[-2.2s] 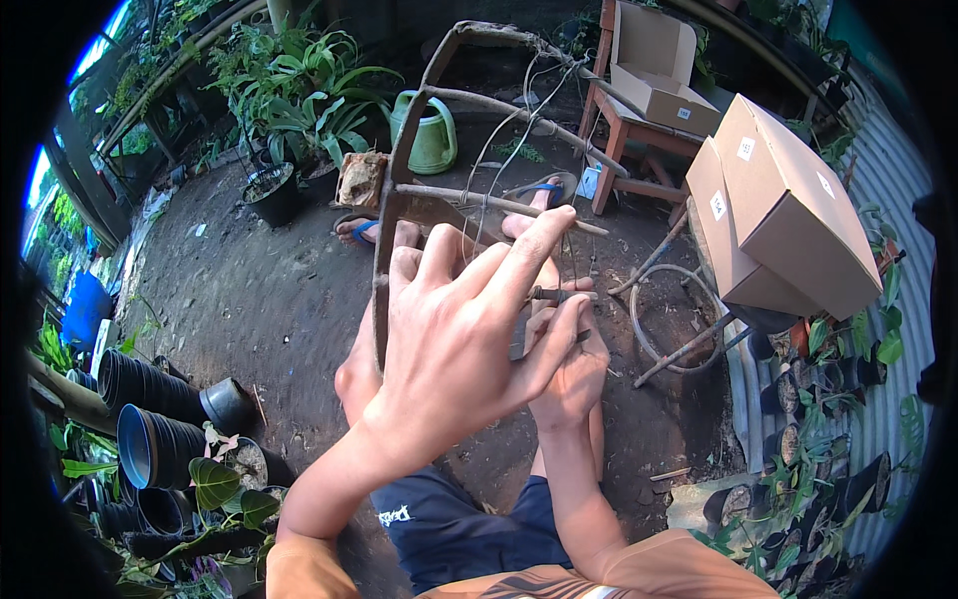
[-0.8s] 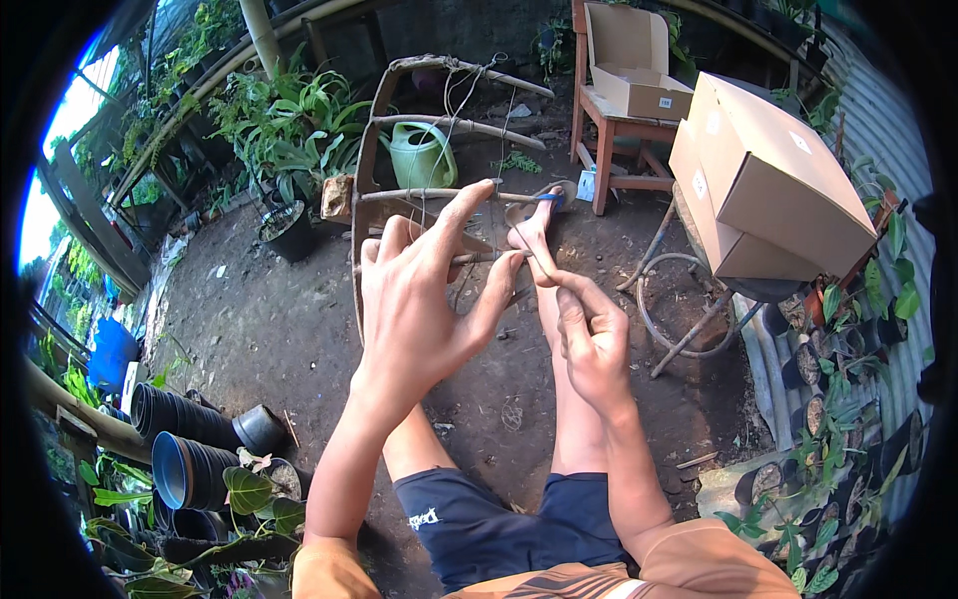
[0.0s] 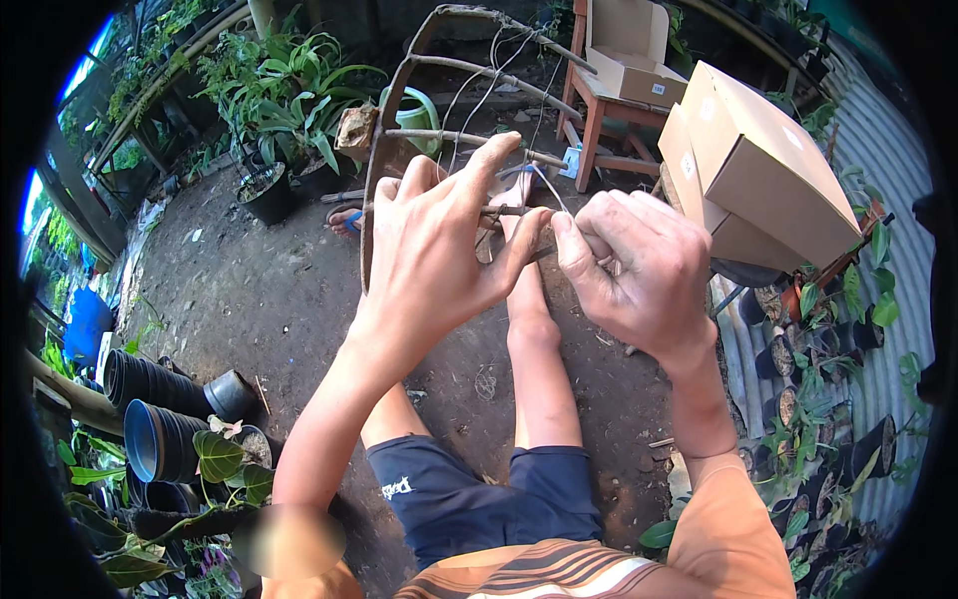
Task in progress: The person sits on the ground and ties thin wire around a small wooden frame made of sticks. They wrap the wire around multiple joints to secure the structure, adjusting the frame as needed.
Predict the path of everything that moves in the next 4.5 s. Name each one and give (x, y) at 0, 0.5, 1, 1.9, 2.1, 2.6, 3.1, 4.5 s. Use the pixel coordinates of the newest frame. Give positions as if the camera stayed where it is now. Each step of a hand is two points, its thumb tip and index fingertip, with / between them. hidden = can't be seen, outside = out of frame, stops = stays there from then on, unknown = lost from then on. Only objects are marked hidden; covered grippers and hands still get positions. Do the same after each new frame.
pronged stick frame (rake head): (446, 138) (463, 156) (454, 184) (465, 200) (468, 199) (464, 193) (464, 200) (426, 199)
thin wire: (548, 187) (548, 156) (532, 170) (561, 169) (576, 175) (566, 166) (564, 151) (525, 162)
left hand: (534, 220)/(514, 137) (540, 250)/(533, 147) (536, 282)/(537, 184) (526, 299)/(542, 197) (538, 300)/(558, 199) (529, 297)/(548, 195) (535, 300)/(549, 206) (501, 305)/(501, 228)
right hand: (564, 221)/(588, 237) (559, 101)/(590, 92) (528, 131)/(555, 107) (583, 129)/(585, 110) (598, 144)/(594, 127) (598, 131)/(596, 121) (618, 121)/(607, 97) (568, 121)/(546, 111)

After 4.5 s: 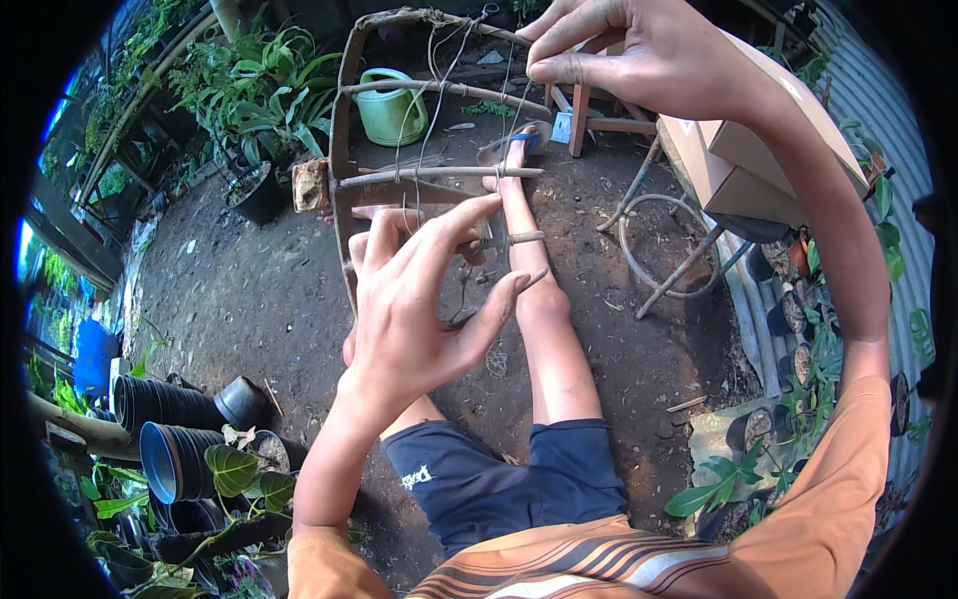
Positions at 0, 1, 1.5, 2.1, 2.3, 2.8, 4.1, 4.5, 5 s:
pronged stick frame (rake head): (412, 174) (411, 188) (464, 212) (472, 245) (482, 264) (483, 266) (517, 261) (507, 272) (509, 276)
thin wire: (515, 123) (499, 136) (514, 128) (517, 169) (520, 180) (535, 181) (559, 201) (561, 193) (562, 209)
left hand: (504, 280)/(496, 196) (502, 256)/(500, 176) (451, 165)/(455, 129) (485, 171)/(490, 138) (493, 180)/(506, 130) (488, 180)/(520, 160) (525, 191)/(538, 174) (517, 192)/(531, 173) (527, 196)/(541, 177)
right hand: (558, 74)/(533, 67) (536, 78)/(523, 69) (516, 78)/(511, 62) (525, 128)/(522, 111) (525, 139)/(517, 119) (550, 132)/(533, 122) (609, 113)/(576, 76) (592, 174)/(529, 107) (553, 81)/(527, 59)

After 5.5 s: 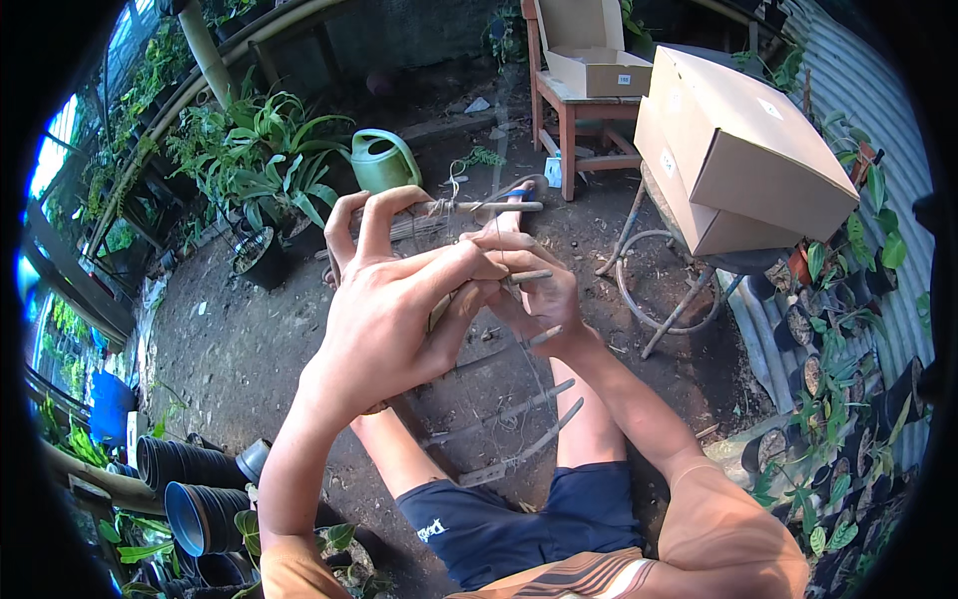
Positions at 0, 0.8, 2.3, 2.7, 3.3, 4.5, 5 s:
pronged stick frame (rake head): (472, 359) (400, 338) (449, 323) (466, 353) (431, 337) (443, 339) (416, 325)
thin wire: (512, 297) (427, 285) (473, 211) (482, 243) (527, 160) (468, 120) (441, 93)
left hand: (467, 299)/(481, 271) (398, 286)/(401, 244) (466, 251)/(472, 227) (472, 280)/(506, 252) (426, 273)/(452, 250) (463, 263)/(456, 245) (434, 259)/(429, 233)
right hand: (480, 296)/(477, 264) (433, 286)/(452, 285) (509, 214)/(516, 191) (492, 223)/(479, 208) (639, 180)/(617, 156) (690, 74)/(671, 48) (432, 251)/(425, 204)

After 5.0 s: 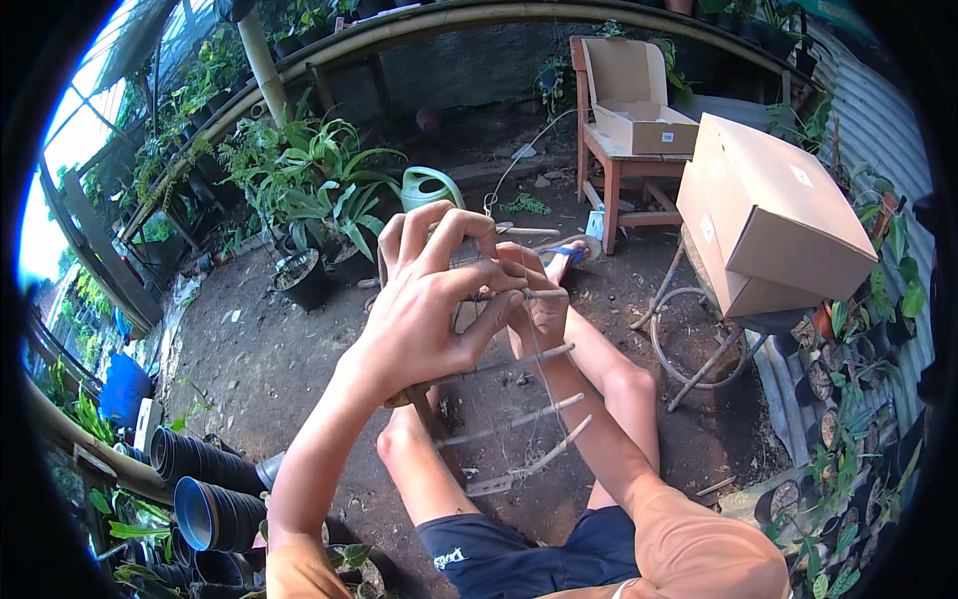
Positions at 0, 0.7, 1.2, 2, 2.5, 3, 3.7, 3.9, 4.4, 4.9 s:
pronged stick frame (rake head): (479, 368) (445, 338) (469, 304) (495, 327) (501, 309) (490, 331) (479, 358) (470, 363) (482, 372) (486, 365)
thin wire: (516, 157) (478, 271) (494, 232) (524, 262) (522, 233) (514, 247) (481, 221) (475, 276) (444, 104) (515, 261)
left hand: (501, 311)/(499, 287) (458, 274)/(461, 253) (481, 237)/(473, 225) (506, 249)/(498, 241) (514, 227)/(500, 226) (513, 267)/(498, 245) (511, 298)/(501, 272) (506, 304)/(498, 283) (522, 309)/(510, 288) (515, 299)/(504, 279)
right hand: (495, 302)/(492, 258) (480, 304)/(445, 296) (514, 357)/(491, 331) (552, 274)/(528, 255) (551, 252)/(529, 234) (518, 239)/(510, 227) (507, 208)/(493, 206) (494, 257)/(475, 253) (489, 103)/(469, 134) (501, 234)/(516, 217)

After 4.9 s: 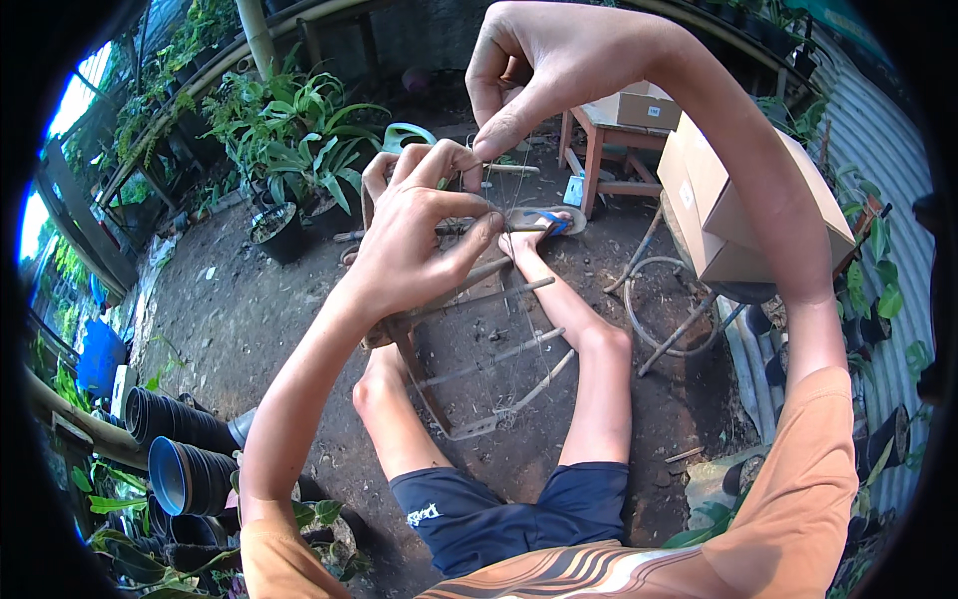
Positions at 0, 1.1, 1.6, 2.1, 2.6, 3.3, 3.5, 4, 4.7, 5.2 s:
thin wire: (501, 187) (490, 148) (492, 154) (490, 153) (496, 159) (506, 163) (510, 165) (506, 214) (537, 227) (565, 185)
left hand: (496, 234)/(486, 216) (481, 209)/(476, 193) (485, 212)/(477, 193) (482, 210)/(479, 191) (489, 220)/(487, 201) (488, 221)/(490, 201) (482, 227)/(486, 210) (487, 238)/(492, 220) (519, 259)/(526, 215) (508, 229)/(508, 218)
right hand: (491, 157)/(504, 149) (489, 124)/(498, 124) (498, 121)/(505, 119) (497, 113)/(502, 114) (502, 117)/(503, 118) (516, 118)/(517, 116) (509, 129)/(512, 124) (555, 201)/(550, 188) (566, 220)/(543, 198) (587, 201)/(566, 205)

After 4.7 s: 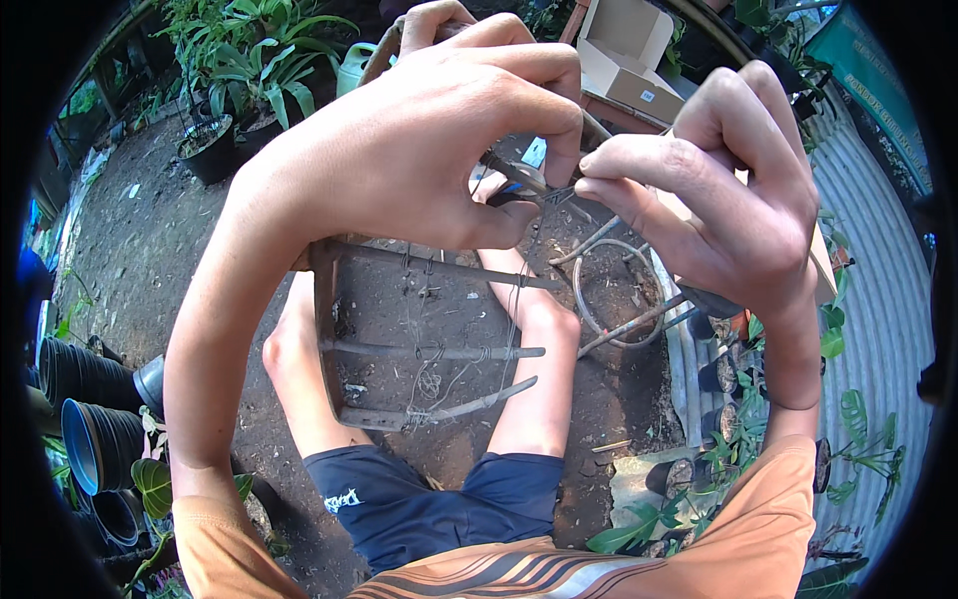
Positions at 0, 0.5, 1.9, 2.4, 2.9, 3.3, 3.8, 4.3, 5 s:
pronged stick frame (rake head): (427, 265) (420, 251) (418, 243) (419, 248) (420, 229) (429, 209) (438, 204) (436, 204) (417, 209)
thin wire: (566, 190) (618, 146) (559, 159) (559, 174) (551, 159) (573, 140) (567, 144) (565, 130) (536, 133)
left hand: (523, 227)/(548, 169) (520, 183)/(524, 167) (515, 184)/(525, 164) (551, 193)/(549, 168) (520, 170)/(526, 149) (510, 151)/(523, 134) (524, 154)/(533, 127) (536, 156)/(547, 134) (490, 137)/(501, 111)
right hand: (605, 191)/(604, 155) (626, 174)/(616, 173) (593, 147)/(576, 118) (593, 167)/(575, 136) (585, 163)/(560, 136) (601, 147)/(591, 116) (593, 163)/(586, 127) (593, 141)/(585, 113) (621, 112)/(614, 81)

